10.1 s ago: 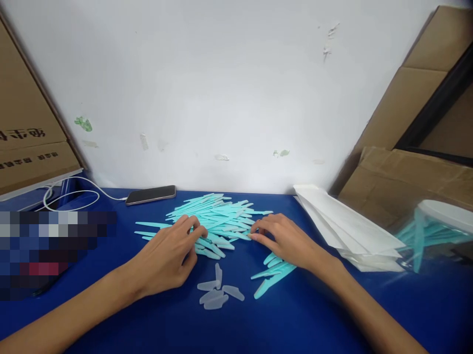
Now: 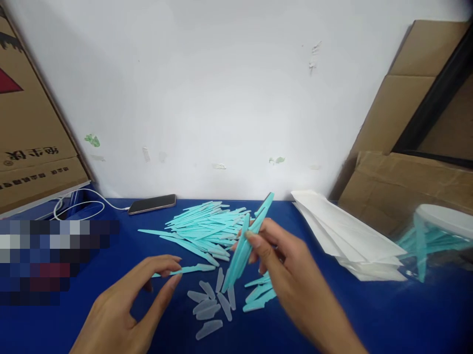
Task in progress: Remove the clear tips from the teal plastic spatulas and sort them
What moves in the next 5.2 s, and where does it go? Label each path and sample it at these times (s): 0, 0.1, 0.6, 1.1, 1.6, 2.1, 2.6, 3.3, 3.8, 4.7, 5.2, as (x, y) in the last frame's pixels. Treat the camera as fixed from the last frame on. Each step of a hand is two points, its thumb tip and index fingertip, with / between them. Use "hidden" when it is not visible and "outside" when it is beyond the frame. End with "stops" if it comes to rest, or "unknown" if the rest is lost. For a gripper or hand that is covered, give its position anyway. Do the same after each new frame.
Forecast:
small bunch of teal spatulas: (263, 289) (263, 289) (264, 284) (273, 244) (281, 239) stops
bunch of teal spatulas: (245, 244) (258, 234) (270, 251) hidden hidden hidden hidden hidden hidden hidden hidden
large pile of teal spatulas: (204, 228) (204, 228) (215, 227) (212, 225) (204, 225) stops
left hand: (178, 279)/(178, 262) (179, 285)/(184, 266) (197, 263)/(209, 229) (207, 255)/(215, 221) (198, 256)/(204, 249) (197, 253)/(198, 248) (184, 253)/(191, 255) (192, 261)/(190, 259) (190, 258)/(193, 256) (195, 260)/(202, 252) (201, 257)/(194, 266)
right hand: (248, 231)/(252, 256) (266, 232)/(261, 242) (253, 274)/(247, 259) (262, 242)/(261, 246) (239, 245)/(245, 250) (241, 244)/(250, 255) (243, 240)/(247, 252) (241, 243)/(247, 254) (229, 257)/(226, 230) (221, 262)/(211, 244) (232, 253)/(218, 245)

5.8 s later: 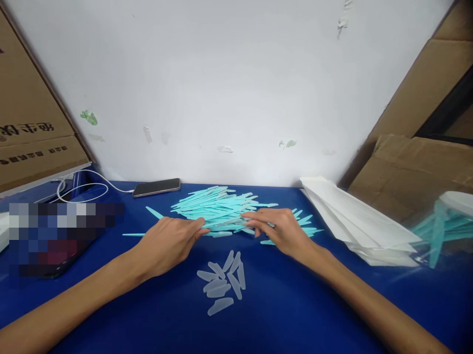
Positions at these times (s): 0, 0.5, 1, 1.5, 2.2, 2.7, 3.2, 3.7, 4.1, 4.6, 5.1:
handful of teal spatulas: (207, 226) (197, 216) (206, 222) (213, 229) (199, 212) (190, 201) (196, 211) (207, 224) (206, 219) (197, 212) (201, 218)
clear plastic tip: (250, 226) (245, 243) (246, 252) (246, 252) (246, 252) (246, 252) (246, 252) (246, 252) (246, 252) hidden hidden
clear plastic tip: hidden hidden (229, 213) (241, 217) (258, 223) (260, 262) (263, 263) (263, 263) (263, 263) hidden hidden
left hand: (203, 229)/(193, 236) (199, 220)/(197, 226) (204, 227)/(202, 234) (211, 234)/(210, 239) unknown
right hand: (253, 221)/(241, 216) (239, 252)/(231, 243) (235, 236)/(232, 207) (235, 227)/(231, 225) (255, 219)/(251, 222) (253, 267)/(246, 260) (246, 227)/(242, 228) (244, 225)/(240, 230) (240, 232)/(238, 216) (195, 243)/(194, 232) (208, 232)/(211, 228)

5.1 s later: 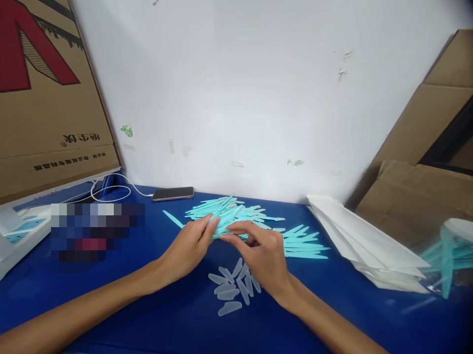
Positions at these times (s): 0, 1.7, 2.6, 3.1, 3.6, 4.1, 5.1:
handful of teal spatulas: (219, 222) (216, 223) (222, 234) (229, 240) (241, 224) (297, 209) (308, 245)
left hand: (220, 219)/(216, 235) (223, 225)/(221, 234) (228, 238)/(226, 245) (232, 253)/(223, 266) (233, 243)/(235, 248) (224, 236)/(230, 237) (224, 238)/(229, 242)
right hand: (226, 234)/(228, 231) (237, 229)/(231, 228) (227, 248)/(228, 212) (225, 240)/(220, 238) (241, 223)/(232, 225) (290, 210)/(292, 219) (289, 236)/(288, 233)

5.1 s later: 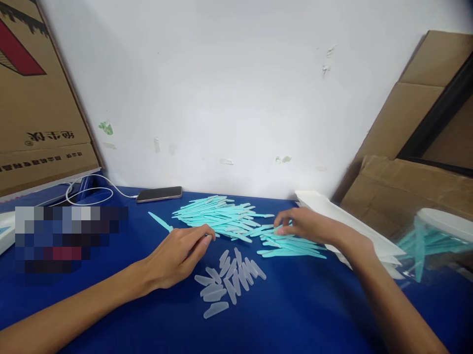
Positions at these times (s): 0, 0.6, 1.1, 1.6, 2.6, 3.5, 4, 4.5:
teal spatula with clear tip: (162, 222) (164, 226) (165, 229) (173, 229) hidden hidden hidden hidden
teal plastic spatula: (264, 228) (263, 231) (262, 229) (273, 210) hidden hidden hidden hidden
bunch of clear-tipped teal spatulas: hidden hidden hidden hidden hidden (212, 206) (212, 200) (197, 195)
left hand: (209, 239)/(216, 243) (177, 222)/(189, 219) (155, 226)/(168, 229) (160, 226)/(161, 231) (218, 233)/(222, 222) (212, 229)/(219, 219) (207, 215)/(206, 208) (204, 204)/(207, 204)
right hand: (276, 233)/(276, 230) (266, 228)/(270, 228) (271, 226)/(276, 226) (284, 206)/(285, 208) (259, 211)/(254, 211) (261, 208)/(257, 210) (265, 202)/(256, 198) (214, 145)/(189, 164)

